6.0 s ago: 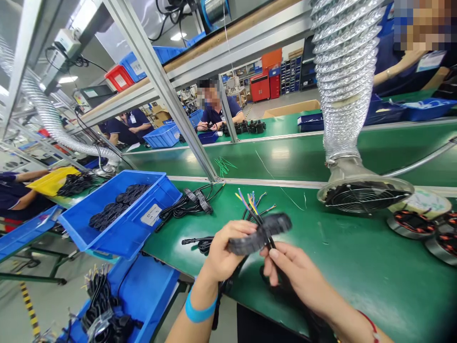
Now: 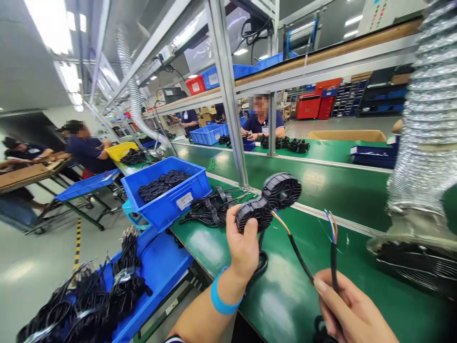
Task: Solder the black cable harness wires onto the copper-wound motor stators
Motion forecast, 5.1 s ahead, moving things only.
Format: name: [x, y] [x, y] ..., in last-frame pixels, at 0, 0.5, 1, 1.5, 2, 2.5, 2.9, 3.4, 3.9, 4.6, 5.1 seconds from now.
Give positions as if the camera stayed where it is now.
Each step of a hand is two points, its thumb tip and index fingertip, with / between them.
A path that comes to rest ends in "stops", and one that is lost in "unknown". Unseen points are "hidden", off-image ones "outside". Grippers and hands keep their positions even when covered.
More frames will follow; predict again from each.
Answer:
black figure-eight plastic housing: [268, 202] [263, 208] [266, 220] [257, 216] [259, 216] [262, 219] [264, 223] [270, 225] [294, 248] [319, 306] [307, 278]
black cable harness: [328, 297] [327, 306] [316, 304] [306, 303] [305, 289] [300, 290] [311, 306] [313, 314] [307, 312] outside [297, 299]
left hand: [249, 219]/[242, 209] [246, 226]/[239, 214] [257, 235]/[252, 223] [247, 229]/[240, 222] [249, 229]/[242, 221] [253, 231]/[246, 222] [252, 236]/[246, 225] [256, 237]/[251, 227] [279, 260]/[277, 249] [309, 320]/[319, 320] unknown

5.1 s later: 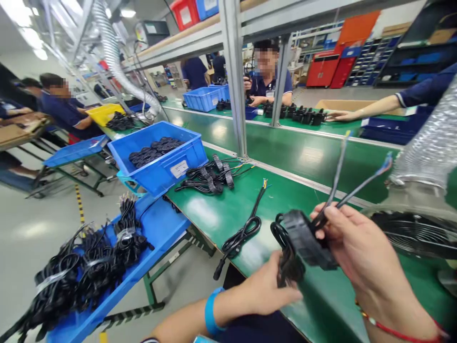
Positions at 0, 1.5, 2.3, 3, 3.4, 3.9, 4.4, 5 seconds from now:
black figure-eight plastic housing: [308, 241] hidden [242, 210] stops
black cable harness: [289, 257] hidden [221, 223] stops
black figure-eight plastic housing: hidden hidden [241, 191] [371, 259] [395, 279] [440, 328] [352, 282] [307, 269]
black cable harness: [241, 236] hidden [306, 279] outside outside outside [373, 318] outside

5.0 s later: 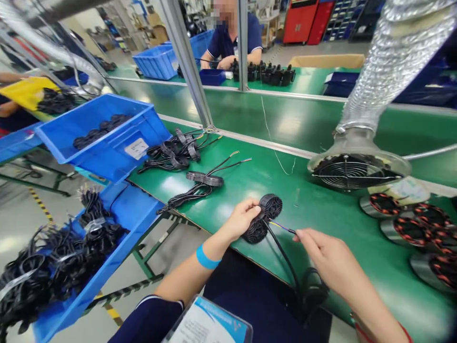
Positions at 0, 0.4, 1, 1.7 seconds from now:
black figure-eight plastic housing: [261, 218] [266, 219] [267, 217] [274, 224]
black cable harness: [303, 281] [300, 285] [293, 281] [294, 284]
left hand: [264, 208]/[264, 209] [264, 209]/[264, 209] [262, 208]/[262, 207] [270, 217]/[274, 217]
right hand: [297, 231]/[294, 246] [292, 225]/[282, 225] [281, 225]/[276, 235] [283, 227]/[283, 217]

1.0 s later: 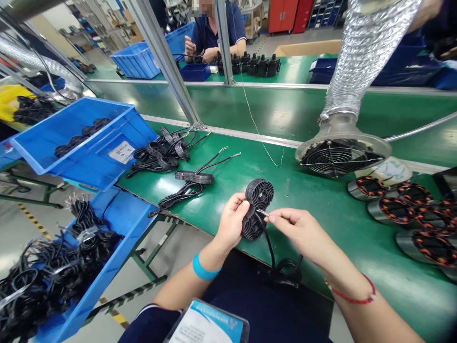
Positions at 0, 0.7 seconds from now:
black figure-eight plastic housing: [256, 209] [263, 215]
left hand: [250, 201]/[251, 200] [258, 209]/[263, 209]
right hand: [269, 216]/[265, 226] [273, 217]/[272, 208]

